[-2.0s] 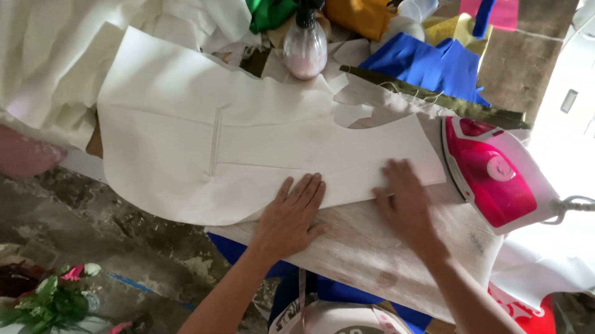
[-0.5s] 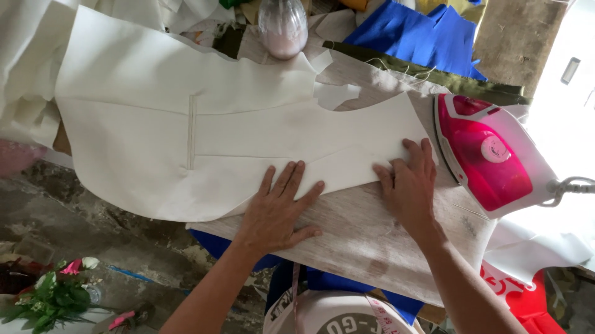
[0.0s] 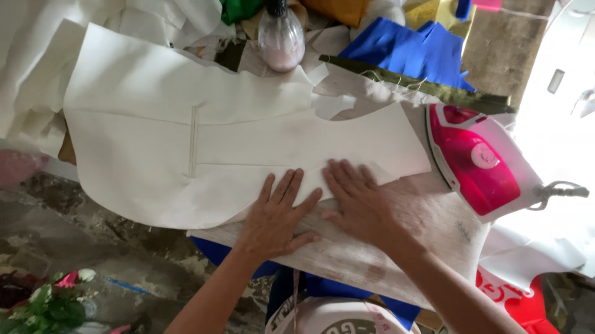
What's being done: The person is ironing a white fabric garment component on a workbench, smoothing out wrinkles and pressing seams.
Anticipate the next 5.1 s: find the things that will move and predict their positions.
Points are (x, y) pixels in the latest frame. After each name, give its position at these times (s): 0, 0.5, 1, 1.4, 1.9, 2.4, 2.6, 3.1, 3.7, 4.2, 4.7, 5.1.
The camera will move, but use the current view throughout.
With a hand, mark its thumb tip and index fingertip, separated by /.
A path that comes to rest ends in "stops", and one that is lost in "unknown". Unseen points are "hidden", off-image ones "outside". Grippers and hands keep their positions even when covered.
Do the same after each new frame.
clear spray bottle with black nozzle: (280, 35) (280, 35) (278, 26) (397, 172) (375, 256) (413, 253) (428, 246) (397, 217) (297, 8) (299, 21) stops
pink and white iron: (480, 161) (480, 161) (480, 161) (480, 161) (480, 161) (480, 161) (480, 161) (480, 161) (480, 161) (479, 158) (401, 186) (382, 193)
left hand: (324, 239)/(322, 191) (319, 239)/(319, 192) (317, 234)/(316, 190) (318, 234)/(322, 191) (290, 186)/(326, 155) (295, 186)/(327, 161) (298, 191)/(327, 163) (313, 205)/(323, 176) (325, 203)/(326, 178) (307, 202)/(315, 171) (315, 192)/(313, 165) (307, 195)/(292, 165)
right hand: (318, 219)/(327, 170) (315, 79)/(338, 31) (271, 5)/(287, 4) (387, 141)/(389, 96) (340, 232)/(350, 230) (375, 214)/(385, 207) (394, 210)/(402, 205) (353, 180)/(359, 183) outside (475, 143)/(480, 116) (387, 172)/(378, 149) (373, 189)/(360, 163)

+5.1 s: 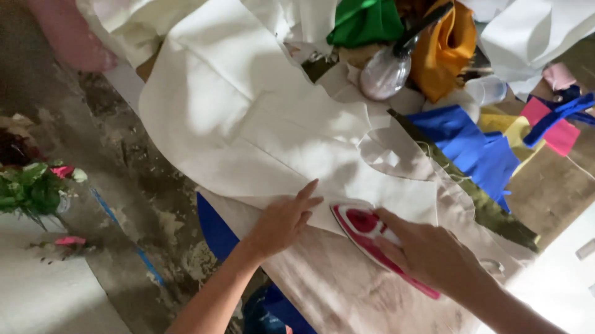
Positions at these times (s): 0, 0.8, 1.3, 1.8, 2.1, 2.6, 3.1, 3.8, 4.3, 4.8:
pink and white iron: (386, 247) (349, 240) (318, 230) (336, 245) (398, 265) (382, 240) (402, 252) (394, 245) (397, 251) (392, 253)
left hand: (314, 213)/(317, 180) (284, 199)/(283, 179) (269, 195)/(262, 195) (286, 202)/(284, 187) (335, 266)/(330, 211) (338, 259)/(326, 208) (338, 242)/(328, 200) (316, 223)/(305, 182) (315, 220)/(302, 179) (309, 215)/(293, 172)
right hand: (376, 241)/(375, 212) (340, 243)/(339, 212) (320, 237)/(316, 207) (328, 239)/(329, 214) (386, 261)/(390, 231) (368, 231)/(374, 210) (390, 236)/(398, 217) (383, 235)/(390, 215) (386, 242)/(390, 220) (379, 255)/(378, 225)

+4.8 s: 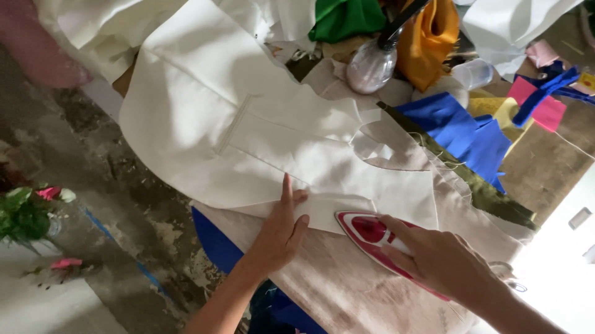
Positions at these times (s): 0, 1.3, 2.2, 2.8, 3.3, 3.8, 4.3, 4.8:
pink and white iron: (394, 249) (302, 233) (284, 227) (283, 228) (290, 229) (293, 229) (370, 245) (344, 238)
left hand: (307, 217)/(286, 175) (231, 207)/(230, 214) (216, 205)/(197, 184) (220, 205)/(207, 183) (223, 204)/(197, 186) (226, 202)/(179, 195) (317, 209)/(300, 178) (293, 202)/(279, 166)
right hand: (381, 249)/(377, 219) (284, 239)/(282, 209) (263, 235)/(267, 208) (261, 230)/(266, 206) (265, 226)/(274, 202) (264, 229)/(271, 202) (352, 231)/(360, 208) (322, 222)/(326, 205)

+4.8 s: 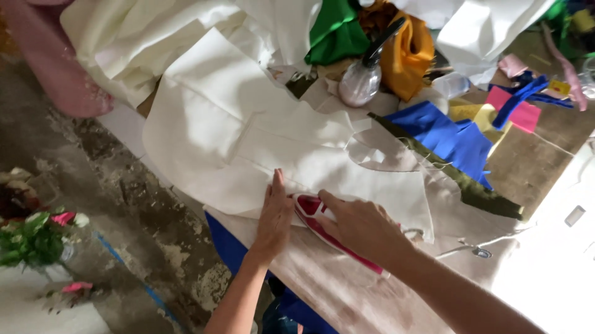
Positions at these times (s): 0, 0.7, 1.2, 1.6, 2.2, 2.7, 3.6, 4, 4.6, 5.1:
pink and white iron: (340, 229) (408, 269) (384, 238) (420, 248) (424, 213) (386, 234) (330, 216) (318, 215) (310, 218) (321, 225)
left hand: (292, 198)/(280, 170) (351, 239)/(343, 198) (322, 214)/(324, 191) (319, 213)/(322, 190) (320, 213)/(320, 189) (314, 209)/(314, 183) (257, 210)/(259, 212) (253, 209)/(257, 209) (249, 209)/(251, 209) (249, 208)/(253, 195)
right hand: (320, 215)/(323, 202) (397, 250)/(400, 234) (372, 224)/(376, 209) (412, 230)/(410, 215) (411, 200)/(411, 183) (374, 227)/(376, 208) (310, 216)/(312, 197) (294, 221)/(299, 200) (289, 223)/(292, 203) (301, 220)/(303, 206)

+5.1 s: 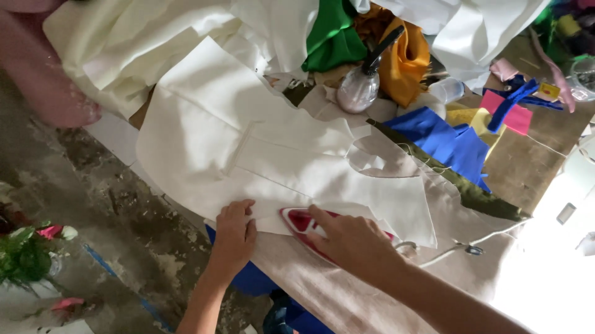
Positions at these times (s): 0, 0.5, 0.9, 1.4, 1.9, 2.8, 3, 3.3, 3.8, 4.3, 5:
white fabric garment panel: (270, 158) (270, 158) (270, 158) (270, 158) (270, 158) (270, 158) (270, 158) (270, 158) (270, 158) (276, 156) (286, 181)
pink and white iron: (331, 235) (370, 242) (379, 240) (403, 253) (405, 254) (414, 224) (424, 230) (425, 226) (473, 270) (473, 242) (477, 250)
left hand: (254, 217)/(257, 204) (326, 252)/(312, 207) (323, 251)/(313, 207) (324, 250)/(314, 206) (323, 251)/(314, 206) (324, 251)/(314, 206) (323, 251)/(314, 206) (322, 251)/(312, 207) (374, 221)/(378, 173) (368, 215)/(374, 177) (393, 208)/(390, 155)
right hand: (310, 231)/(311, 215) (359, 227)/(363, 210) (371, 223)/(378, 207) (396, 231)/(402, 219) (405, 236)/(409, 222) (413, 203)/(416, 194) (422, 209)/(425, 195) (427, 203)/(431, 188) (479, 244)/(483, 231) (480, 214)/(513, 197) (391, 210)/(380, 210)

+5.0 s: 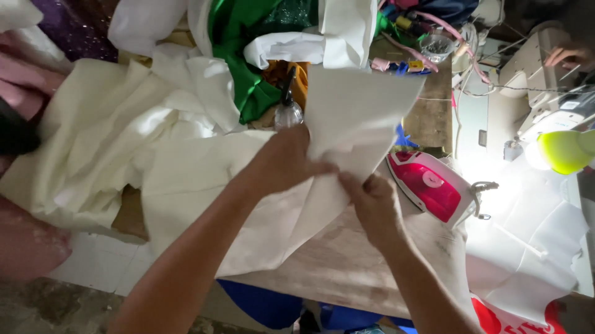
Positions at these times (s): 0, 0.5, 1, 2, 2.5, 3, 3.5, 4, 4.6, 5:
white fabric garment panel: (265, 190) (261, 150) (313, 257) (299, 251) (298, 245) (307, 251) (318, 253) stops
pink and white iron: (430, 186) (430, 186) (430, 186) (430, 186) (430, 186) (430, 186) (430, 186) (430, 186) (418, 217) (395, 248)
left hand: (339, 167)/(323, 140) (239, 5)/outside (289, 157)/(239, 135) (331, 227)/(328, 205) (340, 225)/(327, 199) (341, 221)/(327, 196) (361, 224)/(330, 192) (359, 227)/(329, 193) (339, 217)/(330, 196) (327, 208)/(324, 189)
right hand: (344, 175)/(339, 181) (331, 267)/(350, 289) (376, 298)/(377, 308) (366, 266)/(361, 246) (337, 279)/(354, 243) (381, 260)/(389, 270) (385, 270)/(391, 248) (436, 218)/(445, 202) (410, 204)/(400, 180) (382, 227)/(378, 209)

